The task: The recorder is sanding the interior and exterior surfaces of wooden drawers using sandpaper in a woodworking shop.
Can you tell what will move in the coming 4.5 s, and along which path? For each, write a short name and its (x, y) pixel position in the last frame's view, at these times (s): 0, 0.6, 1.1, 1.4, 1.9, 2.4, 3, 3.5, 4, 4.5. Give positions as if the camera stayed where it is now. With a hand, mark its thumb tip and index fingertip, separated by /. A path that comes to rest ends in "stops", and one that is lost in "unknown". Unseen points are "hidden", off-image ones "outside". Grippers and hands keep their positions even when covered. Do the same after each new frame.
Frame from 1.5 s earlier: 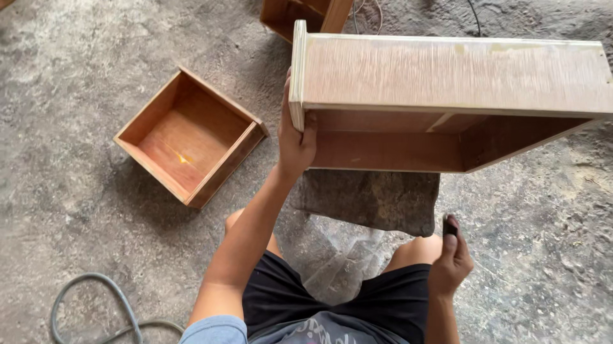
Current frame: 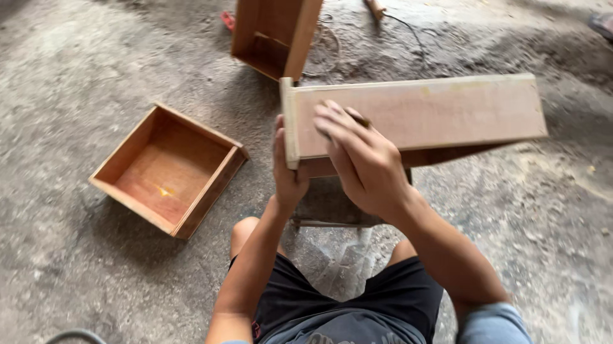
plywood drawer: (407, 122) (378, 132) (371, 122) (375, 122) (377, 115) (379, 114) (364, 114) (289, 108) (311, 28) (310, 9)
folded black sandpaper: (358, 118) (468, 123) (541, 127) (579, 129) (386, 141) (493, 135) (481, 144) (386, 138) (388, 131) (375, 142)
left hand: (304, 158)/(282, 129) (298, 156)/(288, 138) (295, 146)/(281, 129) (291, 145)/(278, 128) (298, 146)/(281, 128) (295, 138)/(277, 118) (284, 84)/(292, 47) (287, 74)/(309, 42) (263, 16)/outside (302, 39)/outside
right hand: (335, 141)/(323, 123) (439, 94)/(440, 83) (495, 116)/(488, 107) (572, 140)/(575, 118) (395, 144)/(391, 140) (495, 138)/(477, 136) (479, 144)/(463, 146) (388, 139)/(386, 149) (389, 130)/(392, 126) (379, 149)/(372, 140)

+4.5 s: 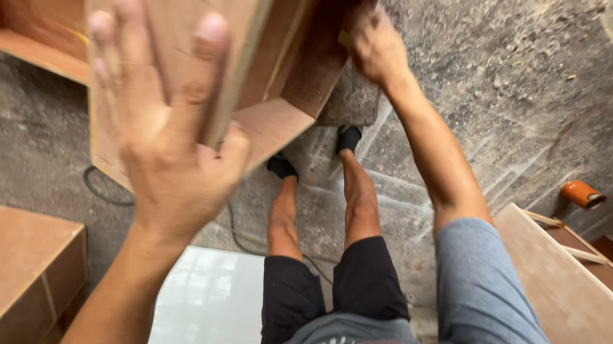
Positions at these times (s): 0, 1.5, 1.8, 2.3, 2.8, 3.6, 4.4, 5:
plywood drawer: (220, 76) (234, 65) (215, 73) (216, 86) (165, 140) (154, 135) (240, 41) (277, 15)
left hand: (223, 120)/(215, 41) (246, 128)/(246, 57) (247, 129)/(248, 51) (254, 118)/(262, 50) (266, 128)/(253, 68) (248, 126)/(246, 60) (260, 130)/(271, 57) (267, 132)/(277, 56)
right hand: (350, 53)/(344, 33) (345, 35)/(344, 21) (335, 38)/(334, 29) (311, 94)/(306, 78) (319, 107)/(314, 90) (317, 95)/(316, 76) (329, 64)/(326, 39) (336, 43)/(331, 31)

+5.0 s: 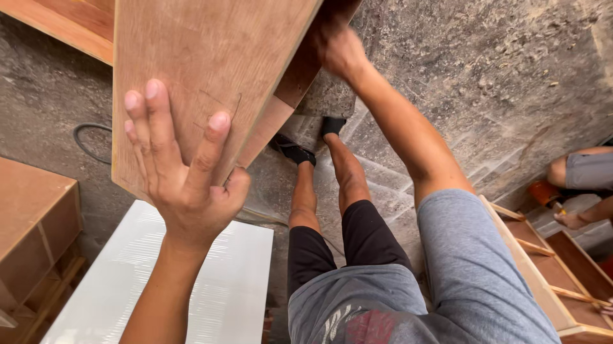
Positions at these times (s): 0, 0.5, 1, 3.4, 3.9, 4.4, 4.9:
plywood drawer: (235, 72) (240, 63) (243, 53) (195, 90) (202, 81) (204, 87) (205, 103)
folded black sandpaper: hidden hidden (350, 28) hidden (279, 133) (232, 163) (163, 206)
left hand: (227, 158)/(226, 118) (225, 161)/(226, 118) (197, 150)/(192, 103) (165, 149)/(158, 94) (141, 139)/(129, 78) (150, 136)/(137, 81) (184, 131)/(143, 86)
right hand: (322, 43)/(319, 30) (329, 52)/(320, 33) (354, 44)/(351, 21) unknown

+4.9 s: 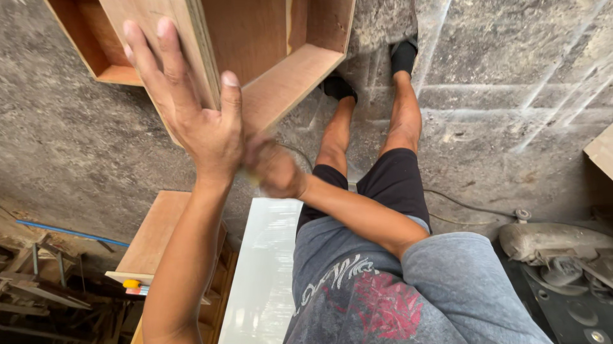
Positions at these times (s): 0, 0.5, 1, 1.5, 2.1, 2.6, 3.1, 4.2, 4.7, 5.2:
plywood drawer: (230, 43) (231, 41) (238, 39) (242, 44) (242, 65) (248, 53) (236, 17) (261, 5) outside outside
folded black sandpaper: (253, 174) (324, 92) (343, 66) (347, 61) (315, 142) (306, 112) (300, 89) hidden (358, 51) (420, 50)
left hand: (229, 84)/(172, 40) (212, 88)/(160, 49) (229, 92)/(182, 54) (235, 88)/(188, 50) (222, 86)/(168, 49) (229, 72)/(174, 38) (234, 73)/(176, 33) (282, 71)/(233, 30) (263, 86)/(241, 46) (312, 99)/(301, 56)
right hand: (274, 140)/(267, 121) (313, 101)/(315, 84) (340, 70)/(330, 64) (342, 60)/(332, 55) (313, 157)/(297, 138) (313, 90)/(302, 81) (322, 82)/(309, 73) (299, 103)/(288, 95) (379, 51)/(348, 41) (433, 58)/(405, 18)

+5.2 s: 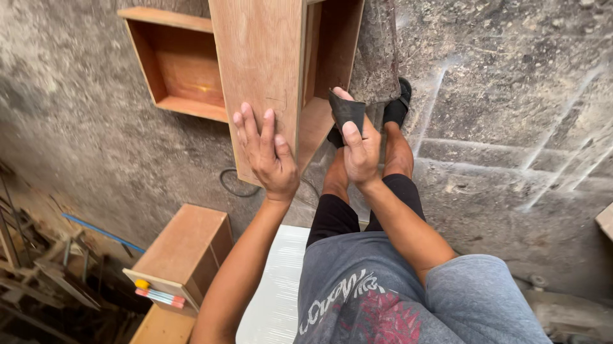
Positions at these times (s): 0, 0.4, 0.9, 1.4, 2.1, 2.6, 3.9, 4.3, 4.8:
plywood drawer: (283, 67) (269, 99) (275, 108) (330, 113) (335, 98) (333, 97) (327, 99) (325, 102) (323, 101)
folded black sandpaper: (347, 112) (326, 149) (320, 164) (352, 166) (363, 148) (362, 148) (355, 149) (352, 148) (350, 147)
left hand: (277, 134)/(271, 108) (253, 134)/(244, 107) (259, 130)/(247, 104) (333, 145)/(327, 122) (332, 130)/(327, 110) (332, 130)/(326, 109) (325, 127)/(318, 107) (325, 128)/(317, 106) (321, 126)/(313, 104)
right hand: (351, 118)/(340, 92) (333, 154)/(323, 138) (321, 171)/(320, 149) (354, 173)/(355, 156) (354, 155)/(352, 149) (354, 153)/(351, 147) (346, 153)/(338, 150) (344, 152)/(337, 148) (341, 150)/(336, 149)

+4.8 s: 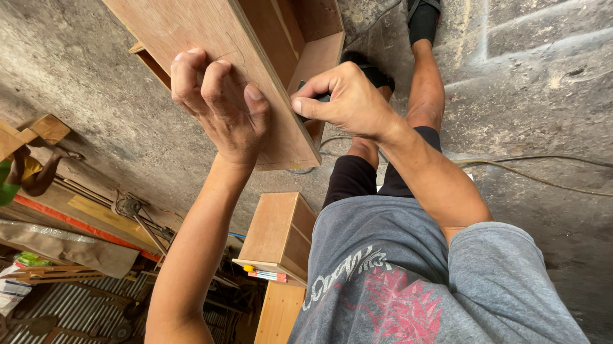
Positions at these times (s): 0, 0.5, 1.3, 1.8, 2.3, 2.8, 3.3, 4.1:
plywood drawer: (235, 53) (242, 49) (244, 59) (246, 65) (230, 61) (233, 65) (231, 69) (237, 61)
folded black sandpaper: (309, 96) (315, 106) (317, 139) (300, 99) (291, 109) (297, 118) (324, 151) (307, 135)
left hand: (253, 84)/(222, 61) (268, 83)/(215, 44) (266, 76)/(213, 40) (265, 77)/(211, 38) (254, 76)/(200, 40) (249, 72)/(193, 35) (252, 76)/(193, 37) (228, 45)/(156, 0)
right hand: (296, 104)/(294, 104) (318, 130)/(314, 94) (320, 144)/(311, 113) (319, 145)/(308, 113) (309, 141)/(297, 110) (296, 132)/(285, 96) (338, 152)/(334, 119) (301, 152)/(294, 125)

